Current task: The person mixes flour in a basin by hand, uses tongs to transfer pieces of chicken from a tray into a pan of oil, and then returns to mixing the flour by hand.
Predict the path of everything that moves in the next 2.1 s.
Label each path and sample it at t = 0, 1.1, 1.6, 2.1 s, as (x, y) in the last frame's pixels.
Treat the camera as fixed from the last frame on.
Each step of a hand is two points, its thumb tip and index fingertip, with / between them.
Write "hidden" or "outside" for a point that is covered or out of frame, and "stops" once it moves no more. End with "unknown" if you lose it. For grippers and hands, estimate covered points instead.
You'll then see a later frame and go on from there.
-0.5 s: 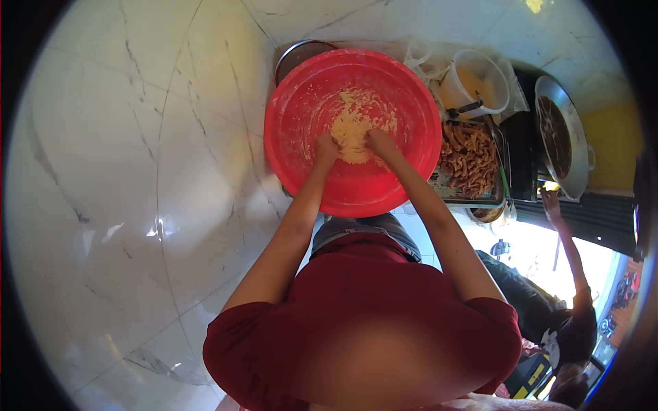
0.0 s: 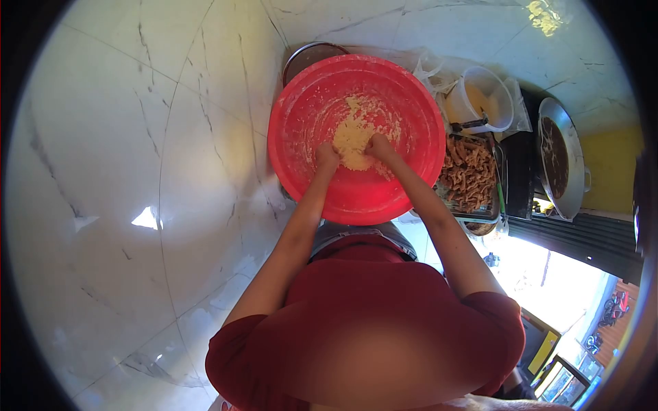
right hand: (365, 151)/(368, 148) (353, 134)/(358, 131) (354, 124)/(360, 121) (359, 155)/(360, 156)

